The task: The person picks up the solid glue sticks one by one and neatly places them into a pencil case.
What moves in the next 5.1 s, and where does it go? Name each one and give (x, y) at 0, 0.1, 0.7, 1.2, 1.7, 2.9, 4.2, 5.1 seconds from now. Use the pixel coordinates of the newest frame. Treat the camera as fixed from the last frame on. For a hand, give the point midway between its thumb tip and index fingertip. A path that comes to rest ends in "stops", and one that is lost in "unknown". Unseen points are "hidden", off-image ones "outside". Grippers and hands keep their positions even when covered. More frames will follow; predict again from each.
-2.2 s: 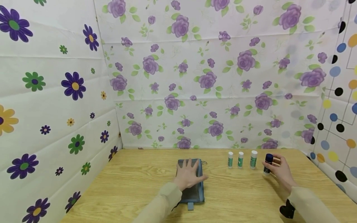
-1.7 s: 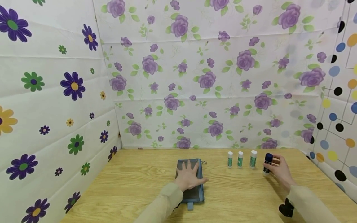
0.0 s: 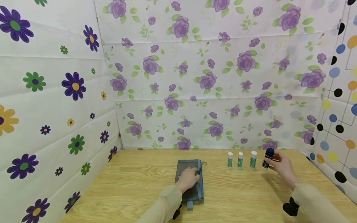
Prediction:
dark blue glue stick: (268, 159) (268, 159) (261, 158) (255, 157) (248, 158) (230, 163) (217, 166) (210, 169)
right hand: (263, 154) (262, 153) (256, 153) (250, 152) (243, 153) (227, 156) (214, 159) (207, 163)

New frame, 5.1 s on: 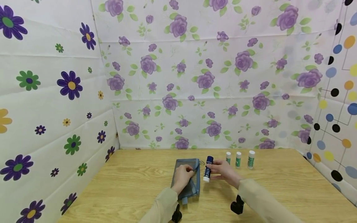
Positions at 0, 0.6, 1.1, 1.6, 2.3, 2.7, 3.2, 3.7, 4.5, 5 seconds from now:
dark blue glue stick: (208, 168) (204, 170) (201, 172) (200, 174) (199, 176) (198, 176) stops
right hand: (205, 162) (201, 164) (199, 165) (197, 168) (196, 170) (195, 170) (194, 171) (194, 172) (199, 165) (207, 163)

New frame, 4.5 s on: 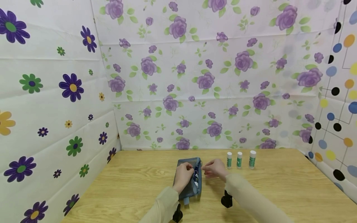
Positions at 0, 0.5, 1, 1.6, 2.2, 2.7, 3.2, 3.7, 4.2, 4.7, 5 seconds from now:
right hand: (200, 166) (208, 163) (214, 160) (223, 160) (235, 156) (246, 151) (251, 149) stops

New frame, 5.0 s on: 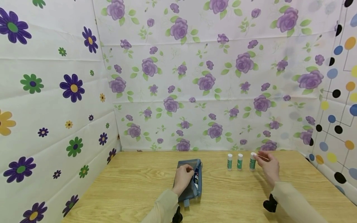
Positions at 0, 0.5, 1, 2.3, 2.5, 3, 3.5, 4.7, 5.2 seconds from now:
right hand: (253, 152) (251, 152) (250, 153) (251, 155) (252, 154) (251, 153) (252, 153) (249, 149) (246, 149)

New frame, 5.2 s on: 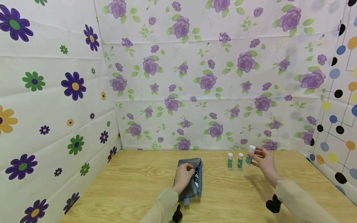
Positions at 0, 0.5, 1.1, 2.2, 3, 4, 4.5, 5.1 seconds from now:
green and white glue stick: (250, 155) (246, 156) (241, 157) (231, 156) (223, 158) (212, 166) (208, 169) (203, 172)
right hand: (247, 148) (243, 149) (239, 149) (228, 149) (221, 150) (210, 156) (205, 160) (200, 164)

